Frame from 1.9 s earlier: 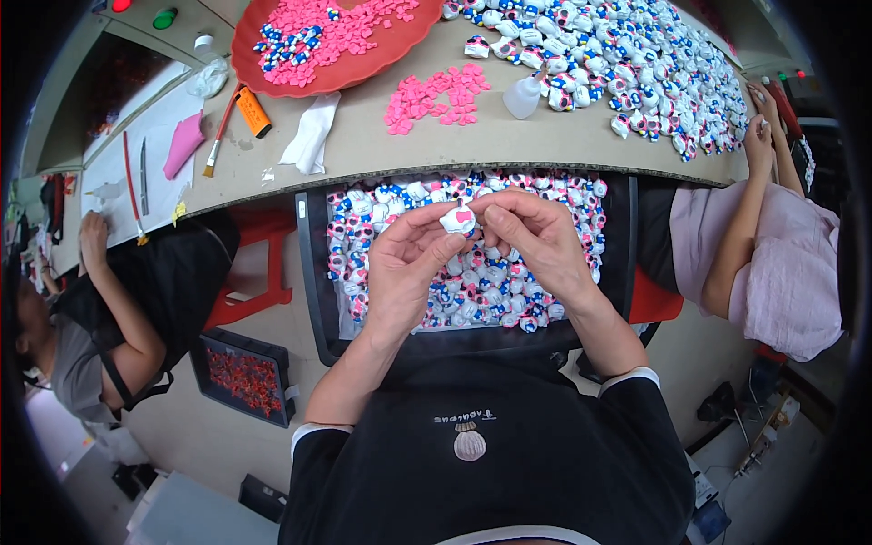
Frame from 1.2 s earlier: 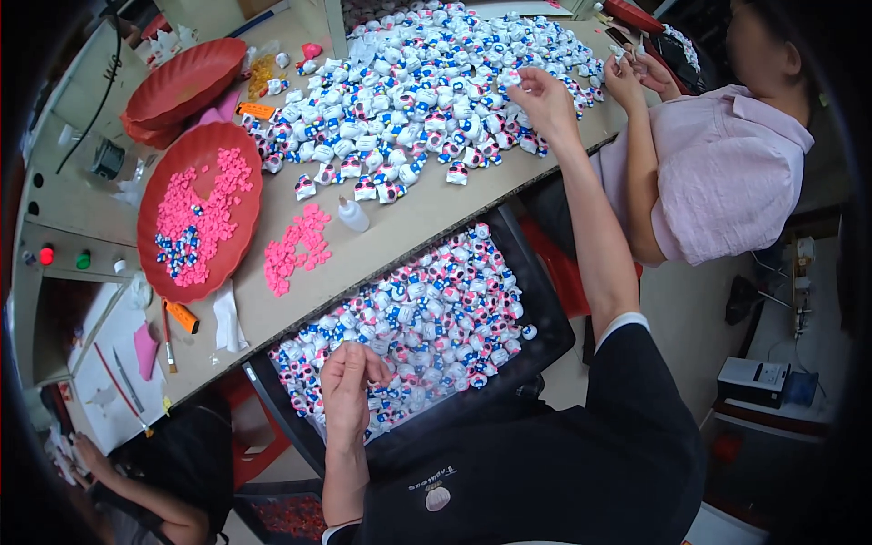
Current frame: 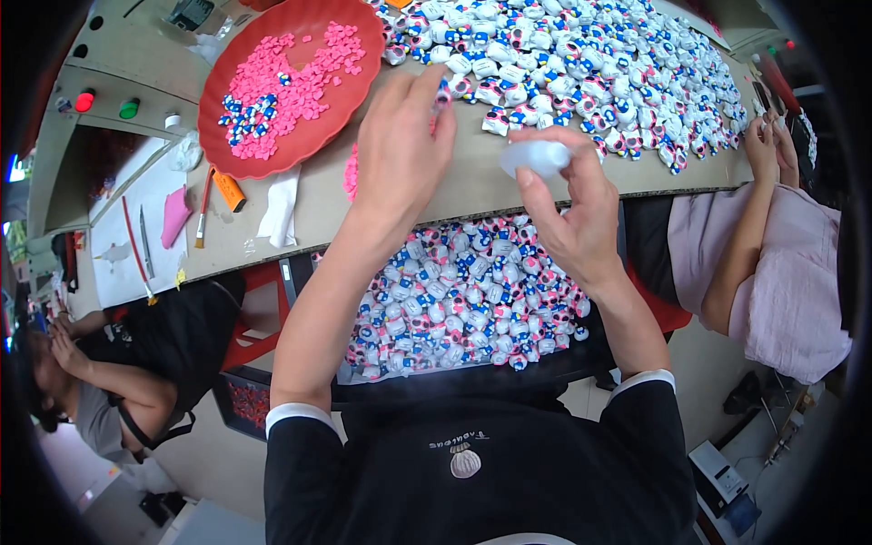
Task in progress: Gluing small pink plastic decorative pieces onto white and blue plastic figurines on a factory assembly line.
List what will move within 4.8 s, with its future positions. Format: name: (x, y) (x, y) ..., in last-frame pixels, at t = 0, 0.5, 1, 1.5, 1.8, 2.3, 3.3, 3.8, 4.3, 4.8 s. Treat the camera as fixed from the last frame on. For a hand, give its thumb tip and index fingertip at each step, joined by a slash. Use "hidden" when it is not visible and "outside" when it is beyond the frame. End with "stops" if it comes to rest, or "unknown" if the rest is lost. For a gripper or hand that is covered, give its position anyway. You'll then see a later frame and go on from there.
translucent glue bottle: (535, 159) (498, 249) (494, 298) (497, 298) (497, 290) (496, 161) (484, 141) stops
white and blue figurine: (443, 95) (405, 273) (408, 274) (410, 275) (406, 272) (407, 287) (397, 283) (394, 277) (406, 282) (406, 280)
small pink plastic piece: hidden hidden hidden hidden hidden hidden hidden (408, 269) (417, 268) (416, 285)
left hand: (443, 116)/(436, 83) (423, 290)/(418, 246) (417, 292)/(408, 254) (422, 292)/(409, 259) (418, 289)/(404, 254) (414, 300)/(405, 270) (406, 299)/(397, 270) (411, 292)/(387, 264) (419, 296)/(405, 268) (420, 295)/(408, 258)
right hand: (520, 171)/(532, 128) (479, 269)/(488, 220) (477, 315)/(485, 273) (478, 311)/(487, 273) (479, 305)/(487, 266) (490, 179)/(500, 147) (452, 189)/(451, 181) (424, 275)/(424, 265) (429, 280)/(430, 267) (434, 289)/(427, 278)

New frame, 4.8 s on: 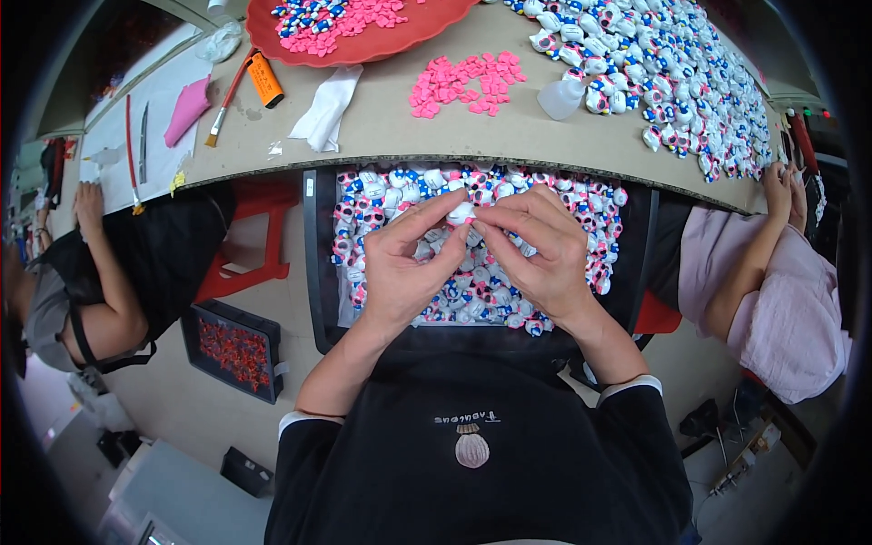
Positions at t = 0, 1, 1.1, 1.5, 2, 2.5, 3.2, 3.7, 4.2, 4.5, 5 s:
translucent glue bottle: (560, 98) (560, 98) (560, 98) (557, 99) (611, 157) (587, 224) (553, 230) (567, 223) (565, 104) stops
white and blue figurine: (461, 214) (458, 249) (459, 250) hidden hidden hidden hidden hidden hidden hidden hidden
white and blue figurine: hidden hidden hidden hidden hidden (466, 164) (461, 188) (456, 183) (446, 208) (444, 204) (435, 201)
small pink plastic piece: (470, 221) (466, 255) (466, 257) hidden hidden hidden hidden hidden hidden hidden hidden
left hand: (466, 235)/(463, 193) (462, 265)/(460, 232) (462, 266)/(459, 236) (469, 279)/(472, 256) (543, 50)/(535, 28) (477, 182)/(469, 140) (473, 209)/(465, 164) (469, 206)/(459, 163) (455, 228)/(445, 188) (448, 224)/(442, 187) (444, 220)/(428, 187)
right hand: (486, 229)/(485, 215) (482, 259)/(479, 246) (485, 257)/(483, 244) (545, 113)/(568, 87) (591, 163)/(609, 137) (550, 235)/(575, 190) (520, 246)/(538, 199) (532, 236)/(551, 195) (559, 115)/(577, 92) (512, 127)/(511, 111) (498, 158)/(492, 149)

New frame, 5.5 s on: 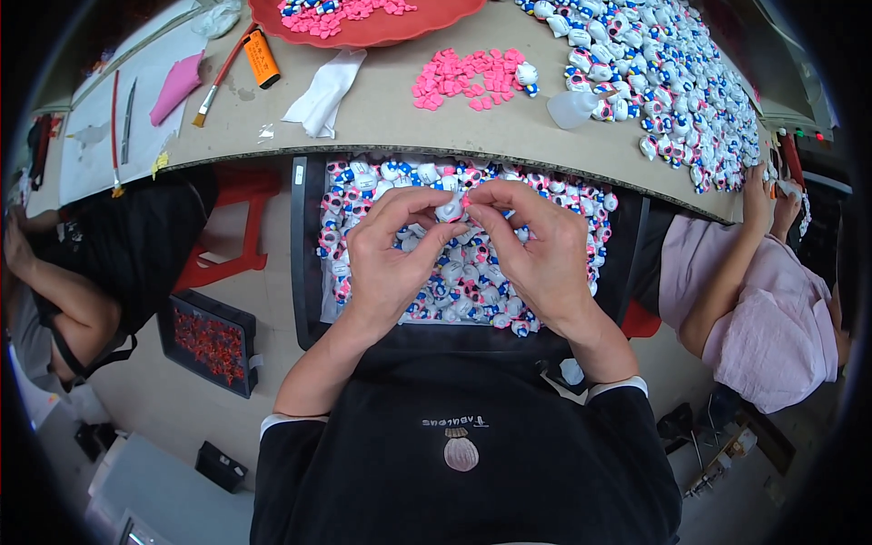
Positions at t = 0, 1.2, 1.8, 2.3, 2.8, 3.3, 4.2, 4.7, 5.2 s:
translucent glue bottle: (572, 108) (572, 108) (572, 108) (572, 108) (607, 142) (566, 231) (538, 245) (543, 241) (570, 123)
white and blue figurine: (526, 78) (526, 78) (526, 78) (526, 78) (528, 94) (436, 192) (442, 194) (433, 195) (424, 196)
small pink plastic piece: (465, 200) (463, 216) (453, 232) hidden hidden hidden hidden hidden hidden
left hand: (454, 227)/(446, 198) (453, 234)/(450, 195) (448, 245)/(450, 206) (485, 162)/(481, 134) (536, 113)/(533, 82) (417, 196)/(441, 162) (425, 203)/(436, 164) unknown
right hand: (478, 207)/(480, 197) (479, 223)/(478, 204) (473, 240)/(471, 225) (569, 144)/(596, 117) (585, 147)/(602, 127) (533, 243)/(563, 194) (504, 257)/(528, 214) (510, 252)/(531, 211) (554, 133)/(571, 107)

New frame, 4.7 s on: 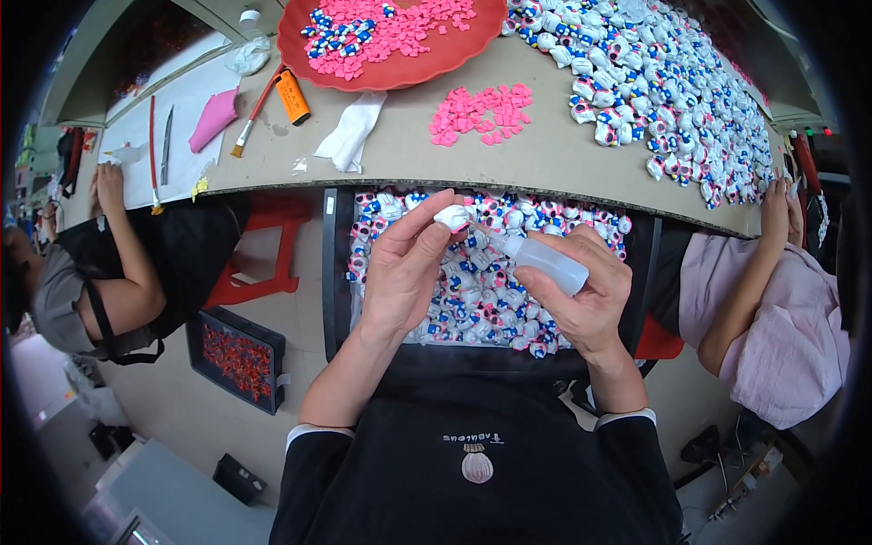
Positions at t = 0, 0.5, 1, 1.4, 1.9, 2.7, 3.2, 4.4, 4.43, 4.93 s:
translucent glue bottle: (548, 263) (575, 150) (567, 135) (567, 135) (567, 135) (567, 135) (567, 135) (567, 135) (567, 135) (639, 194)
white tissue: (350, 132) (350, 132) (351, 134) (350, 238) (338, 144) stops
white and blue figurine: (449, 223) (442, 224) (360, 227) (374, 238) (391, 250) (427, 225) (444, 224) hidden hidden hidden
small pink plastic piece: hidden hidden hidden hidden hidden (475, 147) (453, 227) hidden hidden hidden
right hand: (519, 274)/(537, 236) (561, 161)/(576, 135) (381, 137)/(388, 128) (345, 229)/(343, 211) (477, 174)/(476, 154) (485, 150)/(482, 139) (461, 224)/(471, 210) (549, 210)/(563, 190) (568, 185)/(585, 167) (617, 200)/(633, 178)

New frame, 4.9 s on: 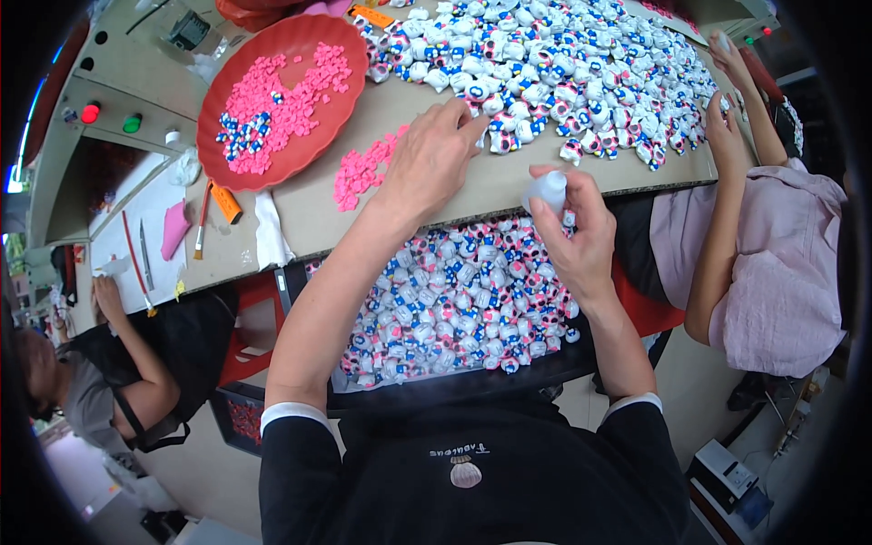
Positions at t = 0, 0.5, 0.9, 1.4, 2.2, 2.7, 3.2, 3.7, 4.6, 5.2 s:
translucent glue bottle: (545, 193) (494, 276) (457, 292) (456, 290) (483, 248) (460, 157) stops
white and blue figurine: (480, 138) (392, 259) (389, 272) (389, 270) (382, 272) (374, 287) (367, 285) (387, 287) (395, 288) (392, 297)
small pink plastic piece: (389, 195) (389, 195) (389, 195) (389, 195) (389, 195) (389, 195) (386, 237) (383, 282) (392, 295) (392, 304)
left hand: (473, 146)/(483, 119) (403, 279)/(395, 241) (398, 289)/(385, 251) (398, 288)/(385, 250) (396, 289)/(384, 254) (386, 300)/(372, 273) (371, 299)/(358, 274) (390, 302)/(381, 275) (402, 305)/(394, 272) (401, 311)/(391, 282)
right hand: (532, 205)/(544, 176) (477, 296)/(483, 253) (451, 306)/(451, 268) (447, 306)/(450, 266) (466, 271)/(472, 230) (485, 163)/(499, 144) (405, 195)/(405, 186) (410, 285)/(400, 274) (412, 297)/(409, 282) (415, 303)/(410, 294)

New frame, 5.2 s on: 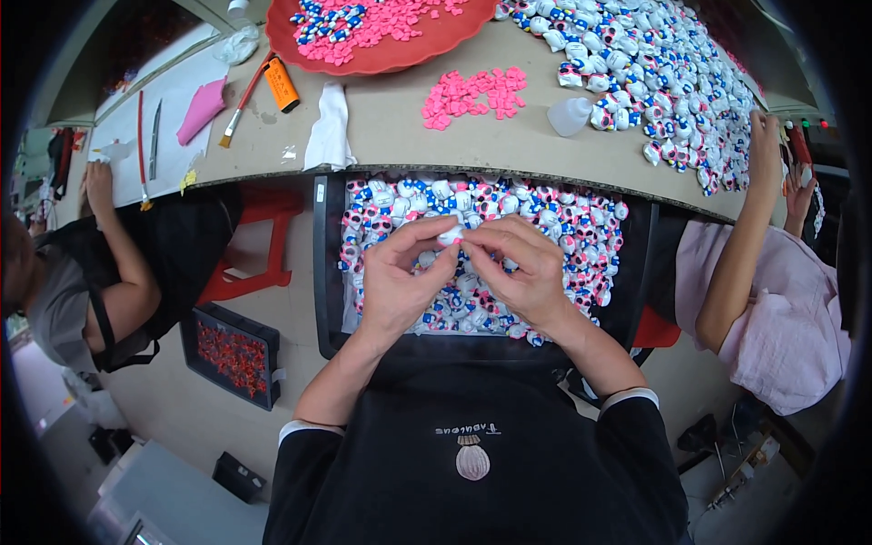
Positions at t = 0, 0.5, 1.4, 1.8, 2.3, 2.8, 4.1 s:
translucent glue bottle: (570, 116) (570, 116) (586, 141) (631, 182) (675, 229) (673, 258) (530, 259)
white and blue figurine: hidden hidden (561, 82) (567, 107) (602, 104) (594, 193) (447, 225)
left hand: (454, 254)/(454, 219) (416, 275)/(402, 251) (545, 82)/(567, 76) (561, 117)/(576, 91) (619, 130)/(610, 96) (602, 225)/(610, 186) (453, 244)/(442, 209)
right hand: (474, 249)/(474, 237) (255, 263)/(234, 223) (573, 149)/(591, 126) (608, 190)/(622, 160) (654, 229)/(667, 205) (661, 265)/(676, 226) (510, 274)/(522, 239)

